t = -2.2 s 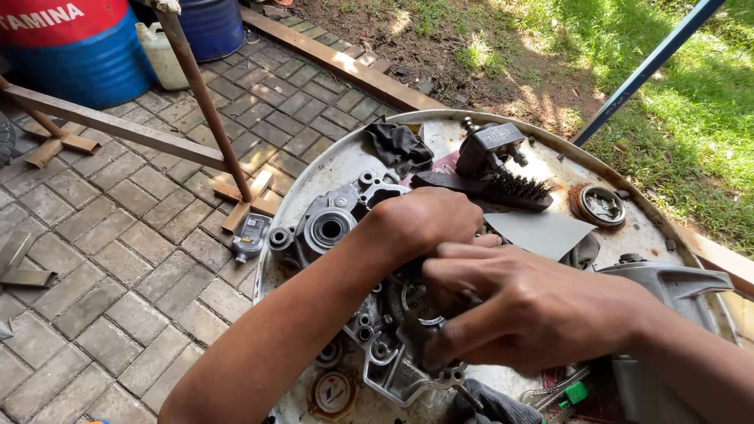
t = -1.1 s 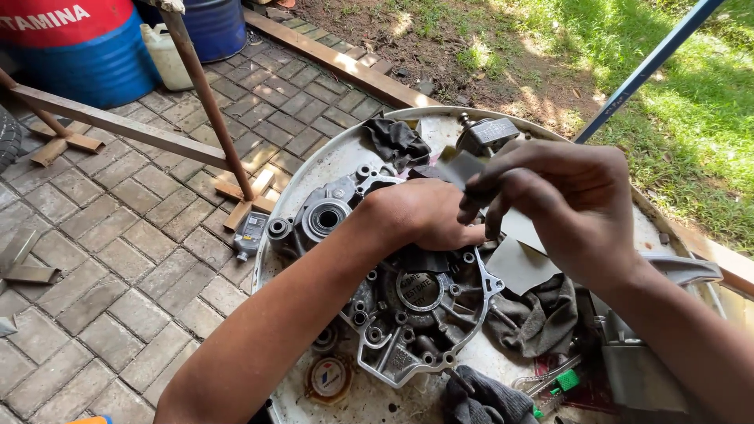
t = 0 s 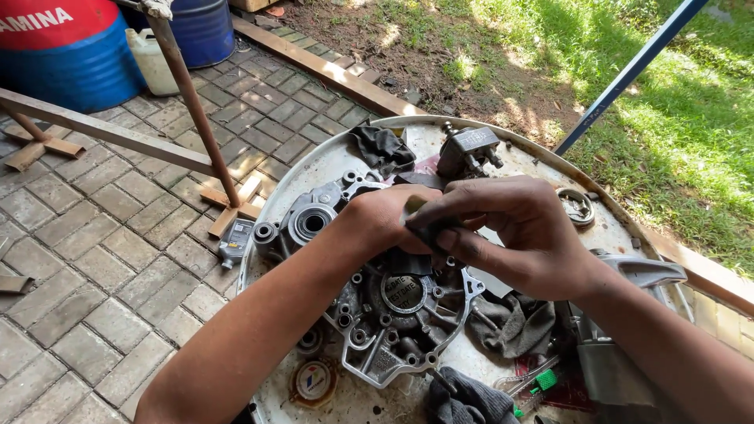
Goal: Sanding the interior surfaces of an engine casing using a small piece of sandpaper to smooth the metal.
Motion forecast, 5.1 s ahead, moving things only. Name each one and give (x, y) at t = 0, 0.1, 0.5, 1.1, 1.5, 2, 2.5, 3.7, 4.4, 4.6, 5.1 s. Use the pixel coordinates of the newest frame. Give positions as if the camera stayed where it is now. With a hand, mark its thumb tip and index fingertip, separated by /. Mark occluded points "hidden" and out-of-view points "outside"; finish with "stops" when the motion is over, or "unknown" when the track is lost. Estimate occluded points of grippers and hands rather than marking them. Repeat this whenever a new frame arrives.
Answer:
small folded sandpaper piece: (426, 224) (420, 226) (422, 292) (411, 355) (384, 360) (408, 368) (398, 386) hidden hidden hidden hidden
grey starter motor: (624, 333) (624, 333) (624, 333) (624, 333) (624, 333) (624, 333) (624, 333) (624, 333) (617, 308) (607, 284) (608, 283)
left hand: (440, 252)/(437, 237) (432, 260)/(430, 244) (446, 239)/(435, 244) (477, 239)/(435, 242) stops
right hand: (443, 241)/(417, 222) (441, 244)/(415, 220) (445, 293)/(391, 259) (407, 364)/(397, 354) (394, 363)/(388, 358) (406, 380)/(397, 369) (393, 392)/(400, 372) outside/(680, 404) (644, 356)/(649, 373) (640, 336)/(647, 351) (665, 394)/(605, 325)

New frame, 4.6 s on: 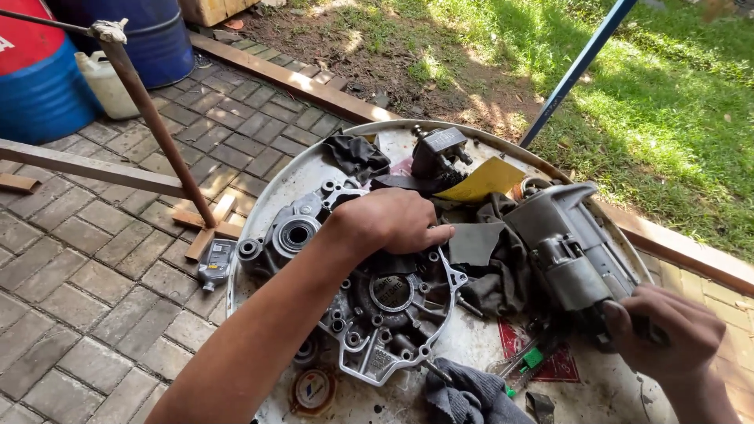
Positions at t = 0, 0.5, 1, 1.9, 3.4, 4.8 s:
small folded sandpaper piece: hidden hidden (420, 352) (416, 325) (473, 318) (467, 312)
aluminium engine casing: (357, 283) (357, 283) (357, 283) (359, 284) (373, 277) (362, 282)
left hand: (458, 232)/(412, 238) (457, 232)/(416, 236) (459, 232)/(417, 236) (453, 282)/(405, 244) (447, 236)/(404, 213) (474, 254)/(447, 229)
right hand: (608, 306)/(615, 318) (629, 353)/(575, 299) (429, 355)/(414, 326) (465, 344)/(426, 332) (502, 358)/(466, 333) (469, 342)/(459, 330)

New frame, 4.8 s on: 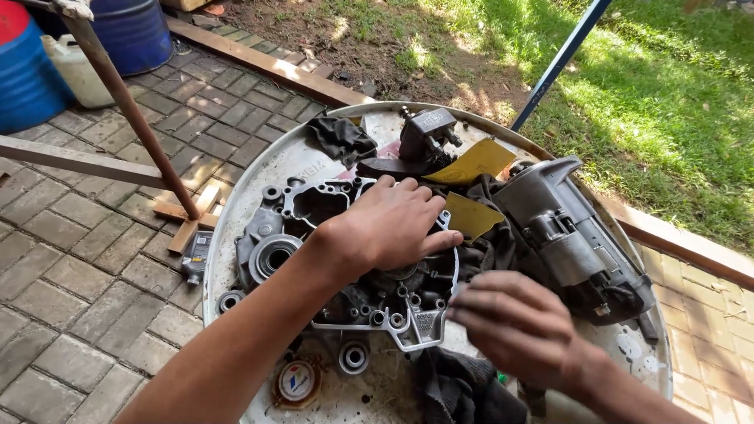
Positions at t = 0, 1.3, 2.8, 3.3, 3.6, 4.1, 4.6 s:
small folded sandpaper piece: (456, 296) (459, 287) (441, 327) (437, 335) (433, 346) (444, 327) (447, 307)
right hand: (459, 326)/(448, 315) (475, 316)/(454, 305) (462, 368)/(441, 361) (447, 377)/(434, 365) (439, 377)/(431, 360) (454, 376)/(440, 364) (475, 345)/(453, 332)

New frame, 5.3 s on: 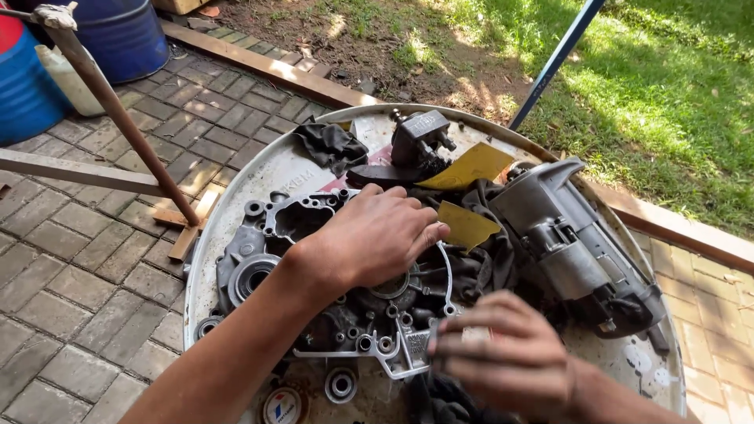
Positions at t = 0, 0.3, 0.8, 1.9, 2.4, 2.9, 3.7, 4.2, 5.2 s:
small folded sandpaper piece: (434, 334) (438, 328) (430, 353) (431, 351) (424, 370) (435, 330) (433, 312) (429, 321) (424, 365)
left hand: (449, 232)/(427, 238) (449, 234)/(428, 238) (452, 238)/(425, 235) (453, 239)/(424, 234) (454, 241)/(427, 233) (454, 243)/(425, 231) (454, 244)/(427, 229) stops
right hand: (465, 381)/(442, 371) (455, 354)/(439, 350) (455, 391)/(433, 381) (442, 387)/(430, 381) (443, 403)/(424, 399) (448, 365)/(433, 357) (450, 346)/(427, 338) (444, 349)/(425, 341) (443, 404)/(422, 397)

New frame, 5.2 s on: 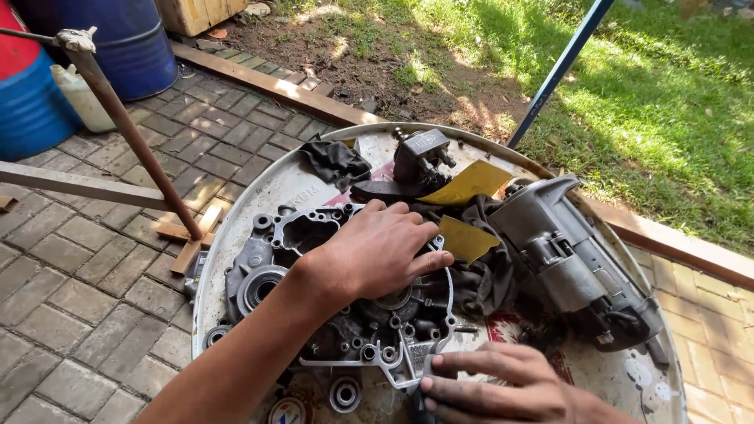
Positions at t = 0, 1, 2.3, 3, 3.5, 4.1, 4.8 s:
small folded sandpaper piece: (426, 375) (445, 330) (432, 363) (448, 318) (445, 319) (448, 315) (431, 374)
right hand: (446, 414)/(424, 406) (470, 362)/(449, 350) (460, 411)/(437, 400) (456, 353)/(444, 345) (466, 351)/(443, 343) (461, 347)/(446, 339) (458, 423)/(437, 411)

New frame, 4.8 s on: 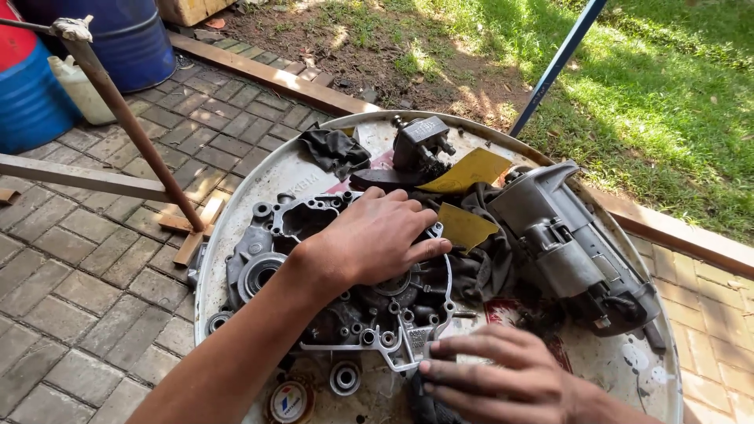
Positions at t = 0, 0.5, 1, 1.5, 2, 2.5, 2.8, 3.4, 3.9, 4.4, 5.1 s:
small folded sandpaper piece: (426, 358) (432, 344) (442, 306) (443, 310) (436, 342) (431, 346) (432, 344) (428, 355) (439, 315) (437, 317) (459, 300)
right hand: (452, 404)/(432, 393) (465, 388)/(436, 370) (458, 337)/(442, 324) (463, 339)/(441, 330) (453, 377)/(441, 365) (447, 377)/(428, 366) (441, 374)/(425, 363) (446, 387)/(423, 380) (452, 330)/(435, 321) (456, 344)/(434, 333) (475, 325)/(452, 316)

